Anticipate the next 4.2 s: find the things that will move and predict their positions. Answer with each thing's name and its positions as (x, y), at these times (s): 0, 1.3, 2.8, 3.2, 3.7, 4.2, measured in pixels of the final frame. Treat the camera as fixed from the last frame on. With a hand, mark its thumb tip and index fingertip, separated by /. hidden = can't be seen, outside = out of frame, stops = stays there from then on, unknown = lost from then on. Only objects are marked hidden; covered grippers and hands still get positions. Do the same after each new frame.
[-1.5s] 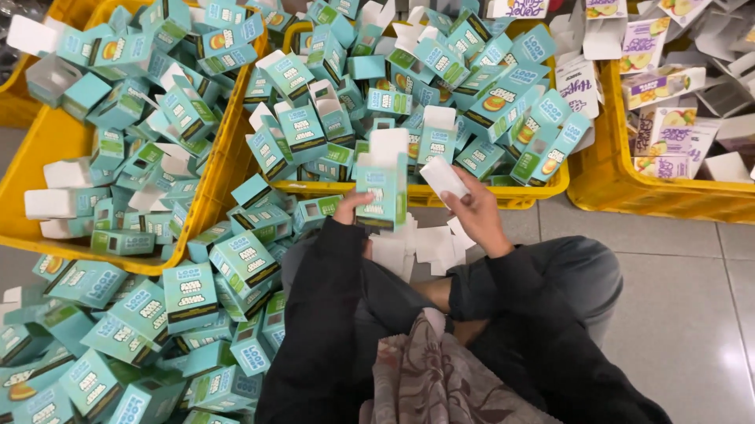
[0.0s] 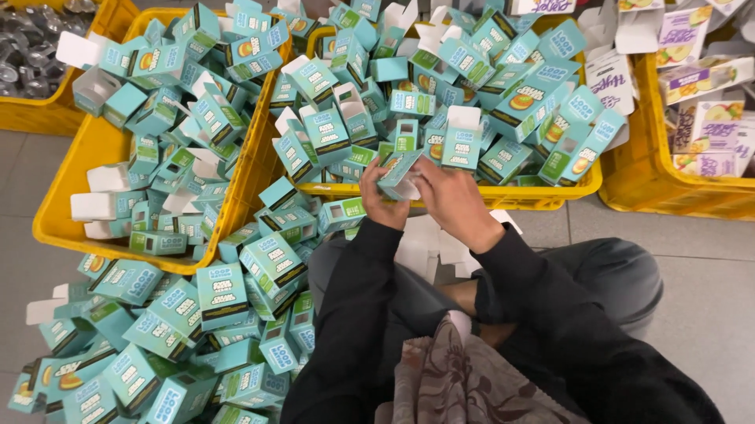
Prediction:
teal carton box: (400, 174) (387, 184) (397, 178) (442, 230) (464, 271) (470, 287)
white paper insert: (408, 185) (388, 187) (396, 183) hidden hidden hidden
left hand: (410, 180)/(389, 170) (412, 184)/(380, 178) (416, 187)/(388, 169) (453, 244)/(415, 196) (477, 289)/(446, 239) (481, 303)/(454, 268)
right hand: (416, 182)/(414, 175) (413, 176)/(398, 183) (413, 192)/(398, 182) (507, 232)/(506, 207) (479, 270)/(477, 235) (483, 280)/(484, 271)

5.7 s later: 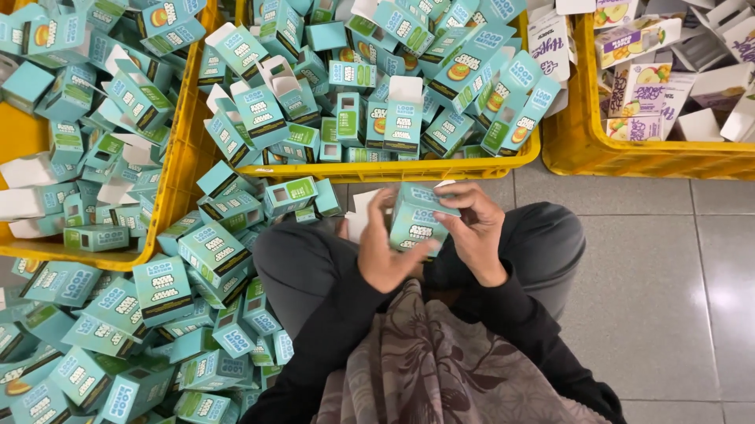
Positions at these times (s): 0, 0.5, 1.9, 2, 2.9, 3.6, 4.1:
teal carton box: (420, 219) (418, 222) (407, 220) (407, 220) (423, 231) (193, 239) (114, 302)
left hand: (441, 244)/(391, 187) (441, 250)/(393, 185) (434, 246)/(381, 182) (435, 246)/(380, 181) (427, 234)/(406, 199) (209, 244)/(144, 244) (110, 308)/(77, 307)
right hand: (433, 209)/(440, 205) (424, 215)/(425, 195) (412, 222)/(405, 192) (412, 222)/(405, 194) (429, 213)/(426, 196) (476, 206)/(482, 180) (487, 203)/(486, 185)

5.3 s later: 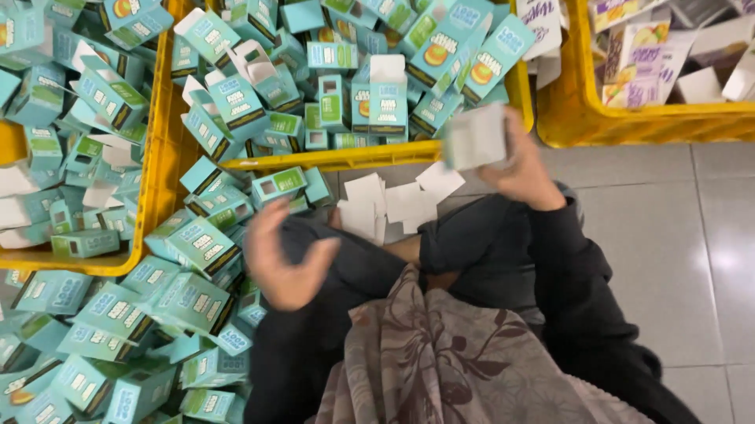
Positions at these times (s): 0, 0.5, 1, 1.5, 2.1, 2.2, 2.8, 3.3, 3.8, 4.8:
teal carton box: (477, 138) (305, 145) (280, 152) (275, 151) (277, 149) stops
white paper insert: (440, 180) (440, 180) (434, 175) (434, 179) (395, 191) (401, 191) (406, 193) (399, 199) (404, 204) (418, 199)
left hand: (340, 234)/(289, 211) (345, 153)/(293, 142) (319, 157)/(263, 148) stops
right hand: (472, 168)/(487, 107) (448, 179)/(451, 167) (429, 198)/(451, 170) (427, 196)/(453, 178) (407, 192)/(409, 196) (416, 197)/(416, 190) (418, 185)/(428, 178) (407, 202)/(410, 205) (416, 198)/(415, 194) (437, 176)/(436, 175)

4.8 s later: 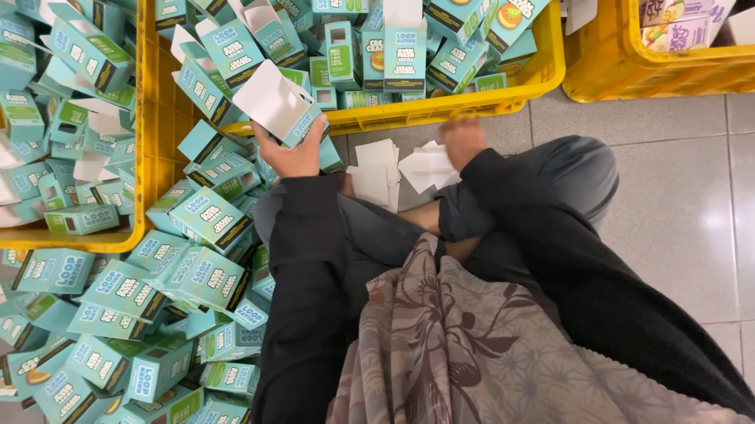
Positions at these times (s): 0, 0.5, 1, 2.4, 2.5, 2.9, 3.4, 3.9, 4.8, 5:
teal carton box: (281, 107) (300, 108) (353, 128) (351, 133) (351, 133) (346, 133) (358, 131) (380, 170) (414, 200) (415, 204)
white paper insert: (429, 160) (431, 143) (426, 122) hidden hidden hidden hidden hidden hidden hidden
left hand: (325, 117)/(261, 103) (341, 120)/(277, 106) (377, 131)/(335, 117) (351, 121)/(337, 123) (350, 120)/(337, 122) (354, 123)/(330, 122) (357, 125)/(338, 121) (384, 162)/(332, 129) (412, 194)/(395, 162) (412, 194)/(400, 182)
right hand: (451, 135)/(449, 134) (431, 162)/(442, 138) (427, 137)/(419, 115) (357, 145)/(346, 147) (358, 147)/(347, 148) (347, 142)/(347, 131) (356, 139)/(346, 137) (427, 143)/(430, 110) (418, 170)/(419, 173) (420, 173)/(436, 172)

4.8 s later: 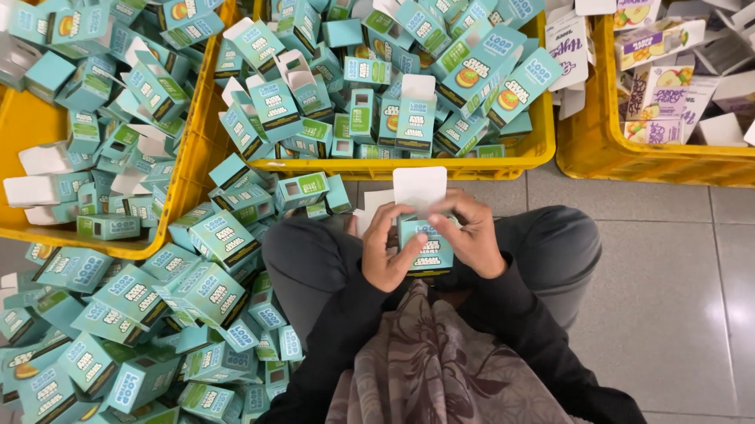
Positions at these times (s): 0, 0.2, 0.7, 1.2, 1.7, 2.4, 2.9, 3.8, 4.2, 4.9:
teal carton box: (425, 241) (425, 245) (427, 229) (418, 231) (422, 226) (421, 226) (426, 229) stops
left hand: (424, 234)/(411, 206) (424, 234)/(414, 224) (453, 255)/(407, 197) (445, 260)/(400, 203) (441, 258)/(396, 194) (436, 255)/(386, 188) (445, 256)/(409, 189) (448, 252)/(403, 199) stops
right hand: (430, 216)/(431, 219) (432, 218)/(446, 220) (433, 213)/(459, 176) (423, 232)/(453, 216) (429, 213)/(424, 194) (430, 208)/(416, 194) (425, 223)/(421, 196) (424, 223)/(430, 207) (425, 223)/(432, 211) (425, 223)/(424, 210)

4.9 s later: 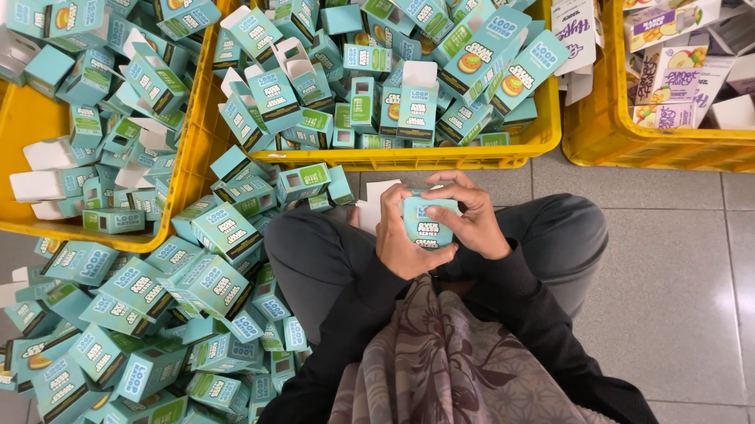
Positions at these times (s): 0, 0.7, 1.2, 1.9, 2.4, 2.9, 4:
teal carton box: (217, 284) (217, 284) (217, 284) (217, 284) (217, 284) (217, 284) (179, 204)
teal carton box: (429, 220) (431, 214) (433, 218) (434, 214) (434, 212) (429, 211) (187, 201)
left hand: (454, 245)/(408, 190) (451, 243)/(413, 177) (449, 249)/(418, 186) (437, 246)/(422, 184) (438, 241)/(419, 181) (440, 240)/(414, 184) (219, 193)/(150, 196)
right hand: (426, 212)/(424, 198) (432, 204)/(423, 188) (429, 210)/(421, 189) (444, 195)/(431, 182) (442, 201)/(432, 179) (425, 203)/(416, 181) (501, 192)/(503, 179)

